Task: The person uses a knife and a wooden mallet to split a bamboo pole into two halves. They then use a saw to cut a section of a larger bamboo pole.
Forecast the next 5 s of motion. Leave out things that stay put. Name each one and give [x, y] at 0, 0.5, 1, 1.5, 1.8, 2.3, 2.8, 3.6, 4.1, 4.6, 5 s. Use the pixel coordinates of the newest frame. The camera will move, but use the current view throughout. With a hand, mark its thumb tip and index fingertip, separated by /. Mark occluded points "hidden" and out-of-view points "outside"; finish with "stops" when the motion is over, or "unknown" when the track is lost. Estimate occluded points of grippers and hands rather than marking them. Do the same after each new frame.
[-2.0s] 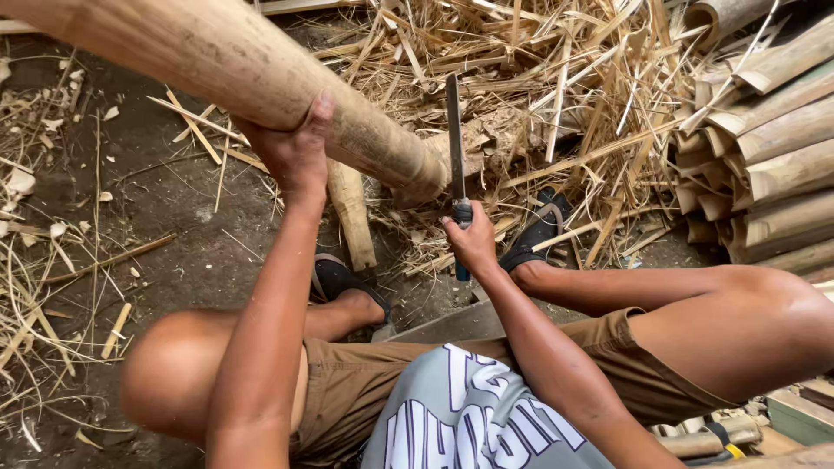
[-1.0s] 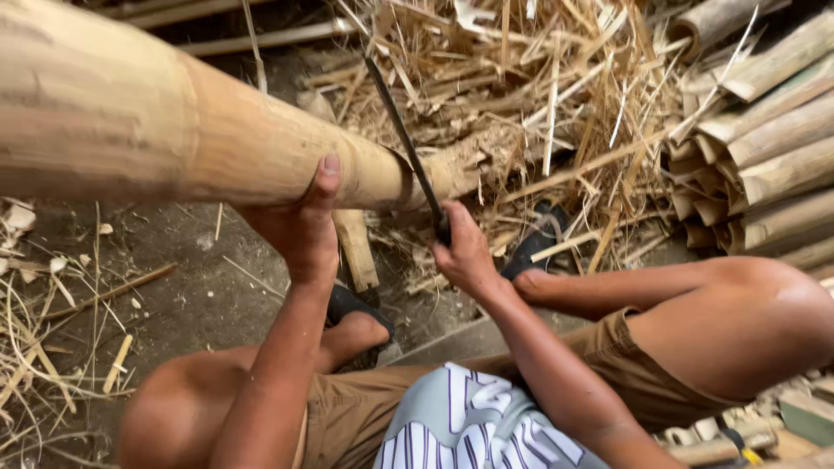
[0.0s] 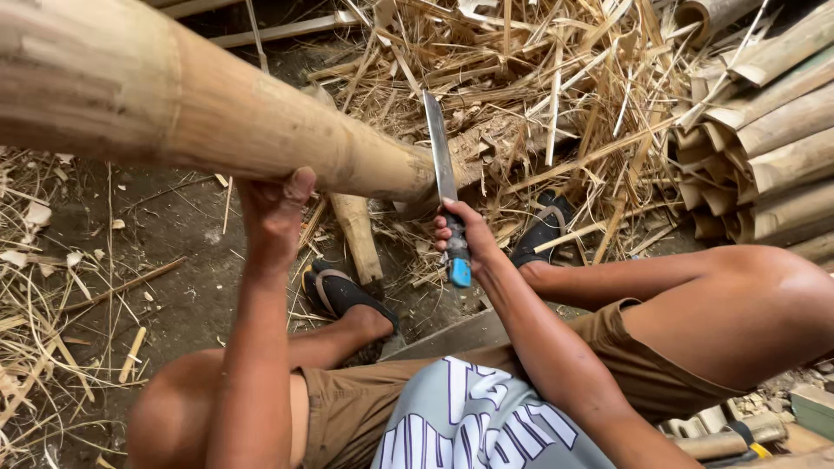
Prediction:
thick bamboo pole: [241, 115] [244, 108] [247, 115] [256, 102] [235, 91] [344, 137] [278, 169] [278, 157] [287, 147] [266, 153] [271, 162]
large knife with blue-tipped handle: [446, 185] [446, 183] [448, 168] [427, 147] [463, 168] [464, 142] [415, 182] [410, 138] [433, 112] [428, 129] [433, 117]
left hand: [306, 175]/[261, 135] [322, 182]/[291, 140] [324, 183]/[311, 151] [324, 172]/[307, 143] [361, 137]/[320, 111] [277, 96]/[327, 97] [175, 170]/[252, 143] [186, 166]/[210, 140] [162, 166]/[202, 142] [170, 154]/[217, 133] [185, 151]/[238, 134]
right hand: [447, 202]/[444, 211] [445, 195]/[439, 204] [449, 177]/[445, 186] [435, 181]/[436, 194] [454, 184]/[455, 190] [467, 195]/[465, 184] [418, 208]/[417, 189] [424, 161]/[422, 150] [459, 152]/[455, 126] [445, 160]/[444, 147] [453, 142]/[448, 122]

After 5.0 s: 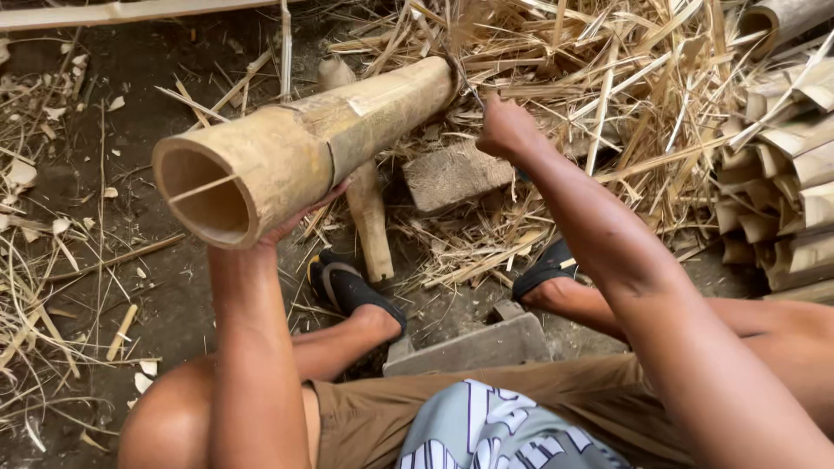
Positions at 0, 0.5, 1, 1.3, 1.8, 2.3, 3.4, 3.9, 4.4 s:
thick bamboo pole: [313, 141] [313, 135] [332, 148] [335, 140] [325, 137] [327, 138] [333, 133] [330, 138] [327, 131]
large knife with blue-tipped handle: [477, 98] [464, 115] [406, 152] [454, 114] [464, 105] [482, 105] [394, 163] [399, 144] [363, 163]
left hand: [219, 122]/[278, 105] [229, 123]/[290, 111] [222, 131]/[283, 113] [209, 136]/[269, 115] [221, 126]/[282, 108] [227, 128]/[287, 110] [231, 123]/[292, 106] [241, 123]/[298, 109] [225, 121]/[282, 104]
right hand: [496, 128]/[493, 104] [483, 157]/[480, 147] [450, 213]/[458, 200] [486, 176]/[486, 163] [491, 146]/[490, 135] [493, 141]/[501, 130] [451, 219]/[456, 206] [445, 196]/[450, 182] [436, 223]/[440, 209]

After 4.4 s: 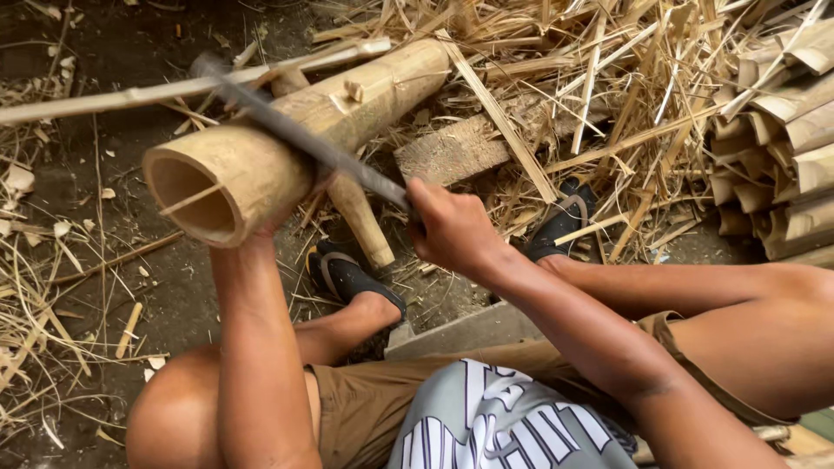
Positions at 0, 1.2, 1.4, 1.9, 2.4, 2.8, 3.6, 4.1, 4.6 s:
thick bamboo pole: [306, 133] [302, 146] [301, 141] [308, 140] [361, 173] [357, 196] [331, 118] [269, 35] [239, 116]
large knife with blue-tipped handle: [345, 163] [462, 124] [441, 118] [473, 98] [456, 116] [447, 123] [529, 137] [497, 149] [441, 167]
left hand: [202, 130]/[260, 108] [207, 133]/[271, 113] [208, 126]/[270, 107] [222, 132]/[288, 119] [325, 140]/[390, 154] [324, 154]/[396, 171] [300, 152]/[268, 34] [355, 107]/[288, 32] [332, 156]/[247, 120]
right hand: [422, 219]/[425, 205] [469, 159]/[468, 147] [469, 160]/[470, 151] [484, 142]/[487, 126] [491, 157]/[486, 148] [488, 159]/[484, 152] [516, 174]/[530, 168] [487, 200]/[501, 185] [444, 214]/[448, 190]

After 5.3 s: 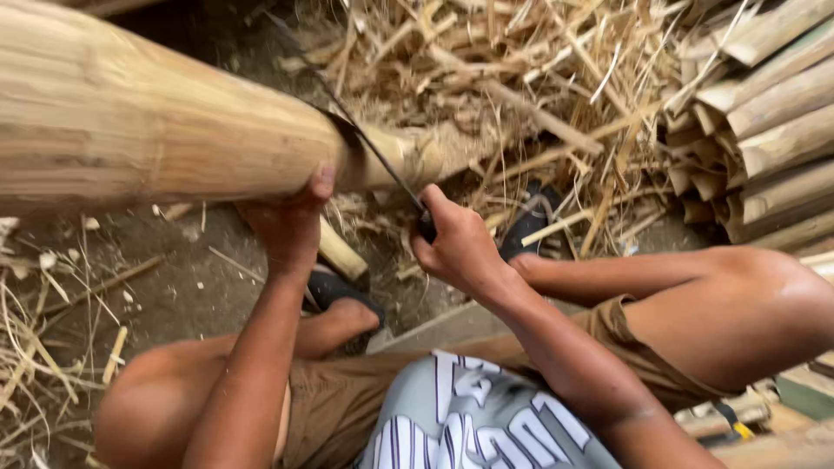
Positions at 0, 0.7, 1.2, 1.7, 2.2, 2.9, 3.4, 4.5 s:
thick bamboo pole: [222, 130] [237, 107] [246, 105] [257, 102] [269, 102] [239, 107] [230, 141] [244, 124]
large knife with blue-tipped handle: [382, 159] [415, 128] [424, 126] [423, 140] [423, 152] [401, 147] [399, 162] [459, 161]
left hand: [326, 166]/[241, 145] [353, 168]/[271, 124] [363, 165]/[291, 121] [377, 158]/[279, 118] [384, 159]/[288, 115] [356, 148]/[272, 122] [353, 169]/[275, 144] [343, 155]/[232, 139]
right hand: [425, 223]/[431, 213] [426, 189]/[439, 179] [436, 185]/[446, 174] [437, 194]/[447, 187] [439, 199]/[452, 189] [426, 212]/[432, 195] [426, 207]/[433, 191] [466, 211]/[473, 197]

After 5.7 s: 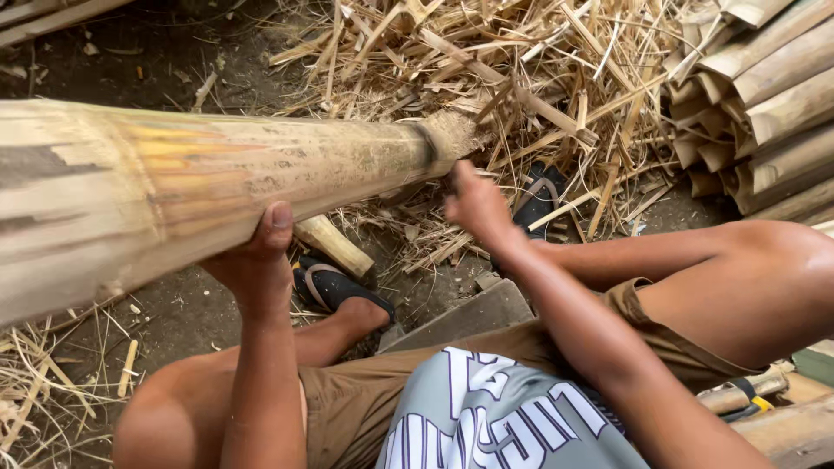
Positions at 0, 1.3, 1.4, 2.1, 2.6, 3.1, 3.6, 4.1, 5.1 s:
thick bamboo pole: [222, 180] [202, 188] [201, 191] [194, 167] [187, 180] [195, 177] [180, 192] [177, 198] [185, 182]
large knife with blue-tipped handle: [443, 163] [350, 168] [347, 170] [384, 174] [382, 188] [362, 180] [332, 185] [318, 191] [429, 173]
left hand: [279, 205]/[203, 188] [233, 198]/[123, 213] [226, 196]/[124, 211] [251, 197]/[152, 184] [258, 196]/[173, 183] [246, 193]/[157, 198] [231, 200]/[151, 209] [232, 192]/[144, 215] [206, 177]/[115, 219]
right hand: [456, 195]/[459, 178] [411, 228]/[417, 218] [416, 224]/[417, 212] [407, 223]/[415, 204] [410, 230]/[417, 215] [404, 235]/[411, 216] [411, 236]/[411, 221] [394, 251]/[396, 234] [435, 207]/[443, 193]

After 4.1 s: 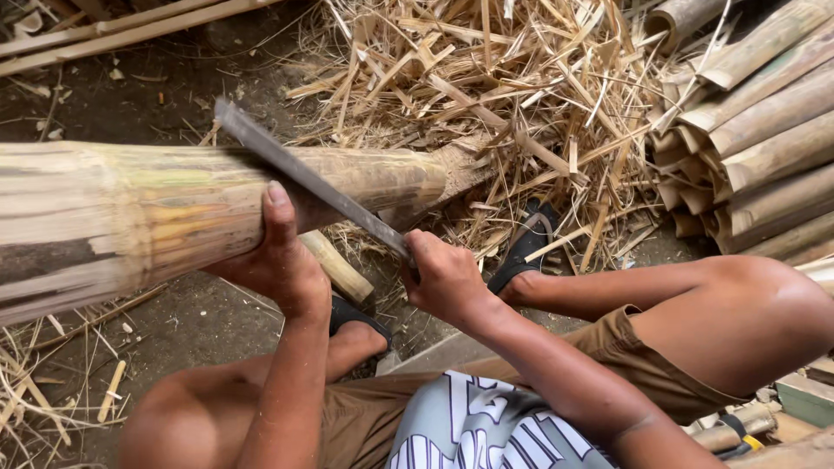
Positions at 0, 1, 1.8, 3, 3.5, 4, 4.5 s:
thick bamboo pole: [222, 203] [231, 188] [220, 178] [235, 186] [233, 193] [234, 203] [231, 193]
large knife with blue-tipped handle: [345, 206] [448, 196] [432, 200] [439, 158] [439, 169] [451, 184] [430, 203]
left hand: [278, 202]/[186, 217] [255, 185]/[158, 219] [308, 191]/[222, 174] [273, 213]/[194, 198] [269, 204]/[191, 188] [261, 211]/[184, 197] [265, 204]/[183, 203]
right hand: [414, 269]/[418, 253] [451, 229]/[461, 216] [442, 250]/[445, 228] [454, 219]/[455, 210] [456, 221]/[467, 206] [468, 239]/[474, 221] [444, 236]/[447, 223]

